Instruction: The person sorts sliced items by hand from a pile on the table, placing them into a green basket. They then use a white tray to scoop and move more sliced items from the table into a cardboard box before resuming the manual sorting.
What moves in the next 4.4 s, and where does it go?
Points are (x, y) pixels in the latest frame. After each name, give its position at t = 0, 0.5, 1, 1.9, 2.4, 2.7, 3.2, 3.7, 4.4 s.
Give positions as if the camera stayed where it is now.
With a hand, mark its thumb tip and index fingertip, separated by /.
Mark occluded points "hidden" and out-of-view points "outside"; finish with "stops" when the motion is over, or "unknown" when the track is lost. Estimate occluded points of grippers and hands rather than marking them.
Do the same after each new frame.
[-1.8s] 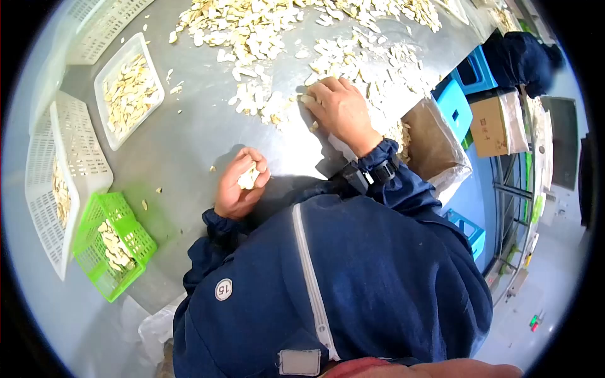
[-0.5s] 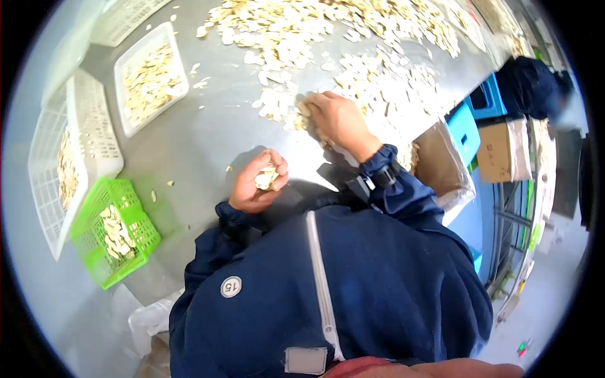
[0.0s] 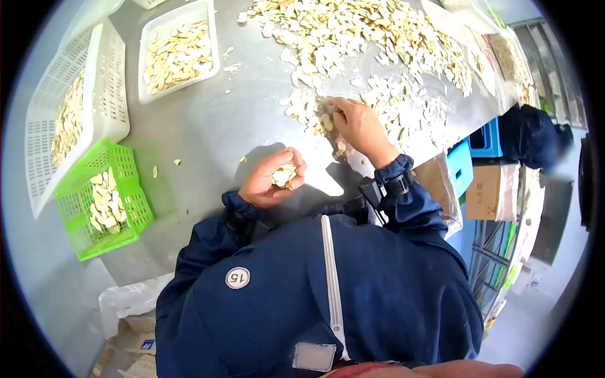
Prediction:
handful of pale slices: (284, 176) (284, 176) (284, 176) (281, 155) (271, 151) (269, 155) (278, 155) stops
batch of loose pale slices: (402, 113) (402, 113) (402, 113) (415, 117) (408, 115) (408, 115) (408, 115) (408, 115) (416, 115)
left hand: (289, 154)/(296, 162) (290, 155)/(299, 168) (291, 166)/(295, 168) (277, 137)/(287, 133) (266, 133)/(277, 129) (263, 135)/(273, 135) (276, 134)/(286, 138) stops
right hand: (333, 114)/(329, 104) (324, 121)/(325, 116) (276, 101)/(257, 73) (360, 119)/(357, 108) (323, 116)/(322, 108) (342, 111)/(337, 102) (332, 100)/(328, 94) (330, 113)/(326, 95) (370, 142)/(371, 136)

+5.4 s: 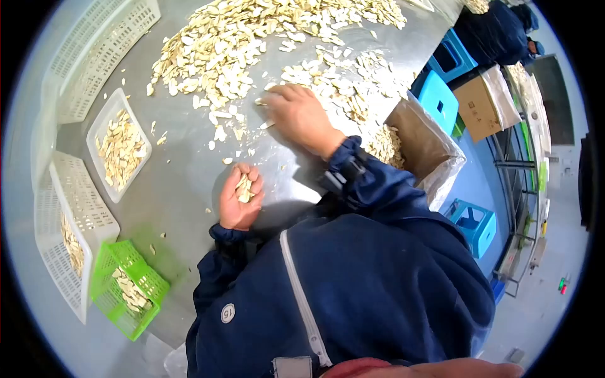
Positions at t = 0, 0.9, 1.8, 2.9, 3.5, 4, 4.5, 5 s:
batch of loose pale slices: (338, 87) (350, 84) (348, 88) (350, 92) (349, 80) (354, 79) (357, 72) (352, 72)
right hand: (272, 112)/(266, 102) (337, 101)/(333, 94) (291, 115)/(294, 110) (272, 149)/(263, 135) (361, 92)/(359, 82) (372, 101)/(371, 91) (363, 105)/(364, 103) (340, 72)/(335, 63)

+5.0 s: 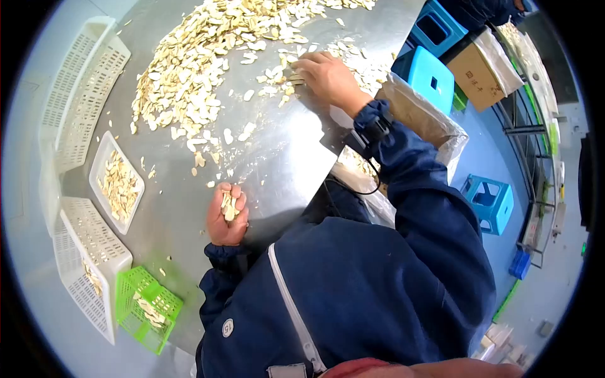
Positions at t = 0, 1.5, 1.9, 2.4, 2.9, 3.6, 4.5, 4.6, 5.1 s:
cluster of loose pale slices: hidden hidden hidden (192, 121) (248, 114) (220, 157) (224, 158) (225, 160) (237, 144)
left hand: (217, 191)/(226, 187) (205, 189)/(224, 169) (204, 189)/(224, 169) (210, 189)/(223, 184) (212, 190)/(223, 186) (213, 190)/(224, 186) (210, 190)/(222, 188) (211, 190)/(223, 188) (212, 189)/(225, 183)
right hand: (303, 73)/(297, 65) (251, 134)/(242, 122) (223, 149)/(210, 137) (192, 130)/(179, 116) (257, 111)/(247, 99) (203, 155)/(197, 141) (213, 157)/(211, 146) (214, 158)/(213, 147) (252, 155)/(248, 145)

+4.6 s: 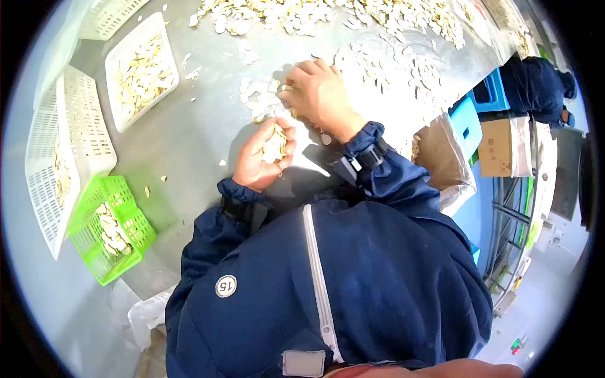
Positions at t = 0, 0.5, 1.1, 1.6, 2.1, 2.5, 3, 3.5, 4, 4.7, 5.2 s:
cluster of loose pale slices: (293, 99) (316, 91) (315, 92) (317, 95) (314, 94) (306, 102) (316, 96) (319, 95) (326, 93) (310, 106) (320, 105)
left hand: (266, 122)/(283, 126) (268, 121)/(286, 122) (266, 124)/(288, 120) (266, 123)/(281, 125) (261, 123)/(280, 118) (260, 126)/(277, 122) (259, 122)/(276, 122) stops
right hand: (286, 92)/(290, 80) (329, 110)/(329, 98) (337, 102)/(337, 91) (321, 99)/(321, 92) (336, 91)/(334, 85) (309, 96)/(303, 85) (317, 116)/(311, 105) (345, 111)/(340, 102) (349, 94)/(345, 82) (318, 105)/(315, 90) (352, 100)/(350, 89)

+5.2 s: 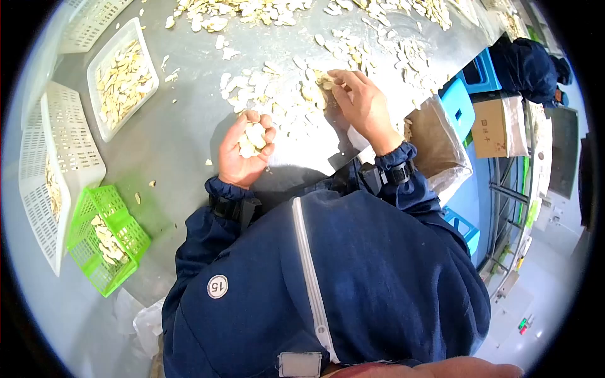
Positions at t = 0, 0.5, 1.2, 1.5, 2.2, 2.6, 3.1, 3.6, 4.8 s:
cluster of loose pale slices: (302, 94) (298, 101) (301, 98) (300, 97) (301, 103) (300, 104) (300, 99) (295, 102) (282, 93)
left hand: (241, 118)/(253, 118) (239, 118)/(252, 120) (242, 117)/(255, 119) (242, 118)/(254, 119) (242, 118)/(254, 118) (242, 118)/(254, 118) (242, 118)/(254, 118) (242, 119)/(255, 119) (263, 127)/(267, 123)
right hand: (336, 86)/(333, 76) (311, 106)/(312, 98) (322, 106)/(320, 101) (340, 108)/(335, 97) (326, 121)/(323, 107) (321, 117)/(319, 106) (341, 105)/(343, 98) (312, 95)/(313, 85) (277, 124)/(273, 118)

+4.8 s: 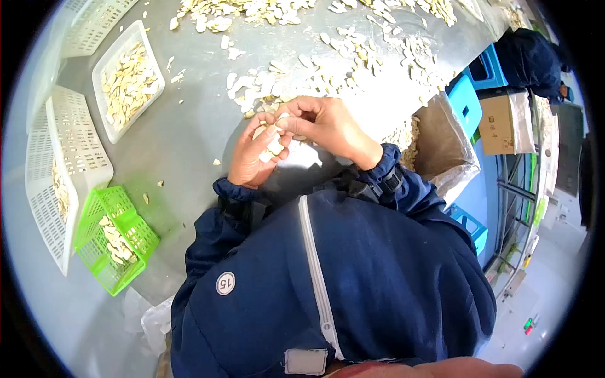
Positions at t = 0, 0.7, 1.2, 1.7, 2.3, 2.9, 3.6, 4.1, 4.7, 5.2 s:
handful of pale slices: (269, 144) (266, 140) (268, 143) (268, 143) (268, 143) (280, 141) (280, 159) (263, 155) (231, 165) (223, 162)
cluster of loose pale slices: (288, 93) (298, 98) (298, 90) (291, 92) (289, 84) (289, 84) (289, 84) (289, 84) (289, 84) (299, 85)
oblong pale slice: hidden hidden hidden hidden (309, 101) (295, 113) hidden hidden hidden hidden
oblong pale slice: hidden hidden hidden hidden hidden hidden (322, 114) (289, 120) hidden hidden
left hand: (270, 127)/(274, 122) (264, 124)/(268, 121) (264, 124)/(269, 122) (264, 124)/(268, 119) (264, 124)/(268, 121) (279, 120)/(281, 114) (271, 138)/(287, 130) (250, 135)/(271, 130) (210, 151)/(227, 142) (202, 153)/(213, 143)
right hand: (284, 124)/(280, 117) (304, 135)/(303, 114) (322, 63)/(324, 56) (304, 108)/(298, 96) (316, 103)/(307, 95) (305, 119)/(291, 103) (330, 119)/(324, 100) (303, 123)/(293, 111) (273, 170)/(259, 150) (311, 132)/(302, 117)

